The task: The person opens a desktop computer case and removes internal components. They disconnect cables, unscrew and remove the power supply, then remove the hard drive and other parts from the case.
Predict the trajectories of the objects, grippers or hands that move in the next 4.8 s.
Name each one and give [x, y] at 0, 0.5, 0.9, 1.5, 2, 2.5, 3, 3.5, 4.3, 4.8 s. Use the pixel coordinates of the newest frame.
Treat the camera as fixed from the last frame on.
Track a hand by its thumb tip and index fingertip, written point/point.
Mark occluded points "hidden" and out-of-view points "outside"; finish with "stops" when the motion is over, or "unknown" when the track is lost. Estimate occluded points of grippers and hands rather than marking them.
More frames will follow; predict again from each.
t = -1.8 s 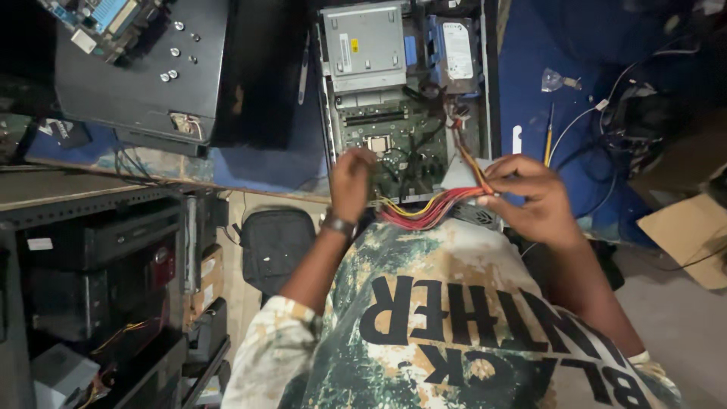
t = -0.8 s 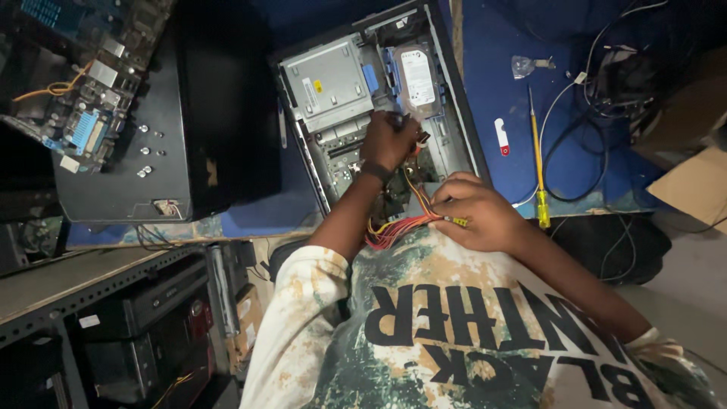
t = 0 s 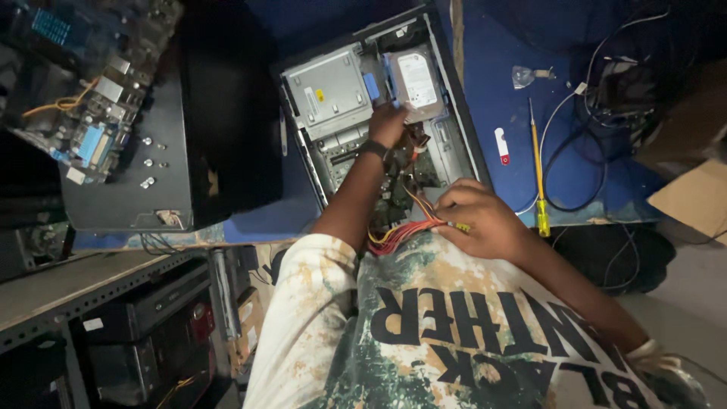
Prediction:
left hand: [419, 93]/[405, 100] [404, 88]/[405, 92] [420, 111]/[411, 100] [417, 109]/[402, 89] [407, 92]/[403, 86] [407, 92]/[402, 88] [408, 91]/[402, 85] [405, 92]/[402, 88] [414, 99]/[412, 89] [420, 112]/[417, 97]
right hand: [439, 232]/[437, 220] [424, 226]/[431, 212] [414, 185]/[414, 185] [416, 101]/[409, 103] [416, 100]/[404, 103] [418, 106]/[408, 113] [418, 107]/[412, 115] [421, 108]/[415, 113] [423, 114]/[414, 106] [413, 104]/[404, 107]

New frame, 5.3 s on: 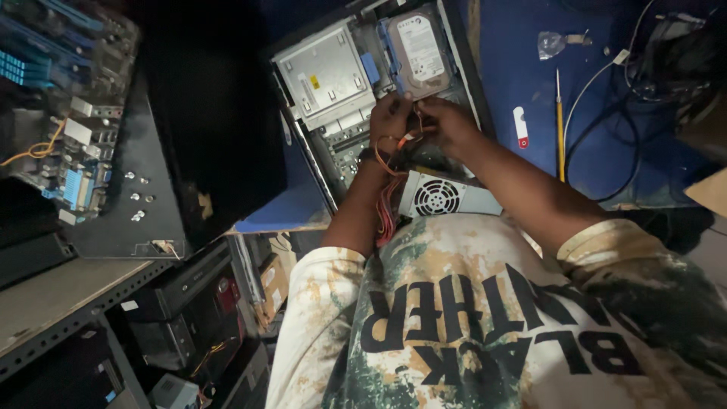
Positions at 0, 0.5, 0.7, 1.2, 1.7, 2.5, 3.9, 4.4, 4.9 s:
grey power supply unit with coloured wires: [449, 194] [449, 194] [455, 195] [475, 227] [588, 224] [547, 210] [654, 231] outside outside
left hand: [413, 85]/[413, 97] [410, 94]/[410, 94] [395, 107]/[394, 94] [358, 157]/[367, 146] [377, 196]/[379, 189] [411, 128]/[408, 128] [398, 199]/[396, 183] [395, 211]/[388, 193] [390, 197]/[382, 187]
right hand: [414, 94]/[406, 97] [418, 135]/[425, 126] [438, 201]/[434, 172] [457, 259]/[468, 194] [593, 267]/[612, 224] [520, 240]/[576, 210] [602, 260]/[688, 259] unknown

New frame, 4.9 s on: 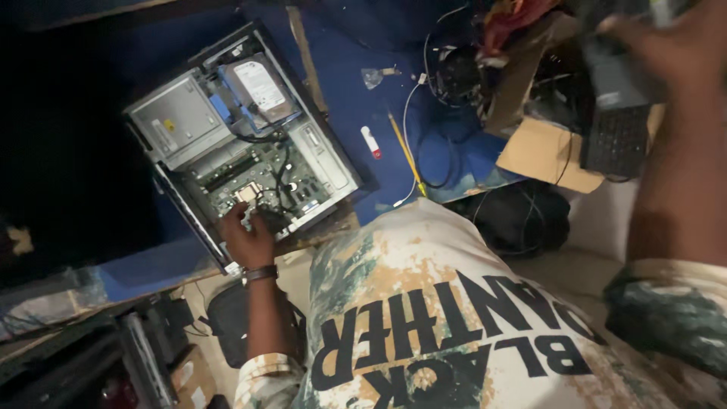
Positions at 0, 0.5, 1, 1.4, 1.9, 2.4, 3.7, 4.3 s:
grey power supply unit with coloured wires: [630, 51] [589, 59] hidden hidden hidden hidden hidden [480, 89]
hard drive in blue caddy: [259, 90] [259, 90] [259, 90] [259, 90] [259, 90] [259, 90] [259, 90] [268, 78]
black SATA data cable: [282, 165] [282, 165] [282, 165] [282, 165] [285, 161] [272, 162] [261, 171] [251, 179]
left hand: [254, 212]/[244, 204] [277, 207]/[266, 200] [280, 207]/[269, 200] [274, 208]/[265, 203] [259, 125]/[249, 121] [255, 116]/[245, 117] [246, 117]/[249, 117] [256, 191]/[253, 175]
right hand: [610, 38]/[654, 24] [559, 61]/[613, 30] unknown

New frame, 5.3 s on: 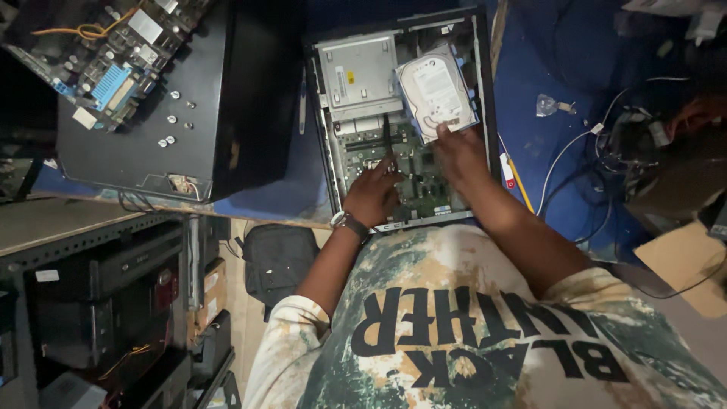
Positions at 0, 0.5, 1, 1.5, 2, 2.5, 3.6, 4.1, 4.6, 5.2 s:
hard drive in blue caddy: [437, 95] [450, 77] stops
left hand: [394, 194]/[401, 179] [395, 194]/[401, 181] [395, 194]/[402, 181] [395, 193]/[402, 181] [396, 192]/[403, 179] [442, 104]/[433, 84] [440, 86]/[439, 58] [445, 85]/[437, 57] [447, 95]/[433, 59] [446, 111]/[434, 39]
right hand: [442, 125]/[442, 115] [448, 97]/[444, 102] [444, 96]/[441, 100] [454, 92]/[451, 94] [454, 92]/[451, 91] [453, 85]/[444, 87] [453, 84]/[441, 82] [454, 87]/[445, 81] [454, 87]/[450, 77] [450, 86]/[447, 96]

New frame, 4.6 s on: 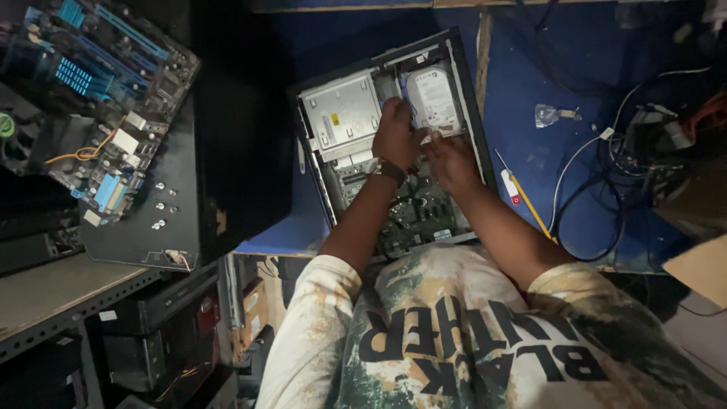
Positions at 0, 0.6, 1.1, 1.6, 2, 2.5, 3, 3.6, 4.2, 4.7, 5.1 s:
hard drive in blue caddy: [434, 100] [435, 102] [433, 101] [429, 96] [431, 96] [430, 96] [430, 97] [432, 97] [429, 104] [433, 141] [443, 192]
left hand: [429, 129]/[410, 97] [431, 144]/[408, 77] [421, 113]/[418, 89] [418, 116]/[419, 87] [426, 116]/[428, 85] [419, 112]/[419, 78] [420, 105]/[414, 75] [422, 111]/[417, 77] [421, 105]/[417, 81] [385, 161]/[379, 141] [396, 214]/[401, 191]
right hand: [431, 123]/[428, 113] [426, 123]/[426, 132] [436, 115]/[429, 106] [431, 111]/[429, 106] [435, 108]/[425, 100] [436, 109]/[434, 101] [440, 111]/[433, 104] [441, 113]/[434, 103] [435, 121]/[430, 116] [445, 175]/[441, 155] [457, 234]/[461, 204]

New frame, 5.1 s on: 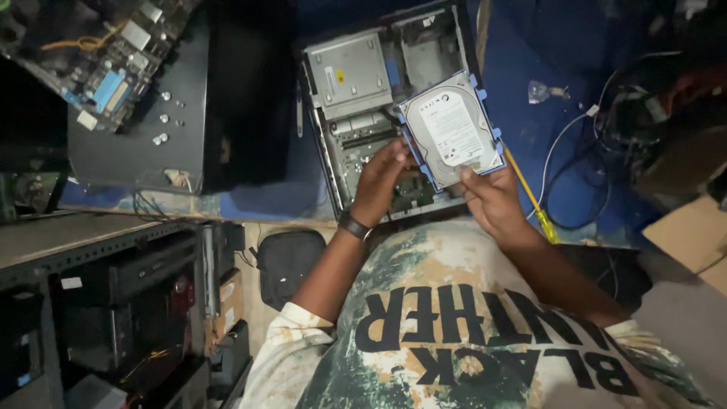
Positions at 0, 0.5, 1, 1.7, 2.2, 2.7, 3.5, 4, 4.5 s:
hard drive in blue caddy: [451, 131] [457, 177] [467, 175] [412, 95] [441, 65] [440, 62] [441, 63] stops
left hand: [402, 156]/[406, 138] [411, 197]/[416, 174] [430, 180]/[433, 176] [388, 100]/[382, 113] [426, 53]/[411, 61] [419, 48]/[410, 59] [425, 50]/[414, 58] [431, 53]/[414, 61] [438, 115]/[425, 55]
right hand: [463, 172]/[467, 144] [460, 228]/[477, 198] [469, 229]/[485, 190] [492, 207]/[488, 190] [488, 202]/[486, 184] [487, 197]/[486, 183] [488, 195]/[486, 181] stops

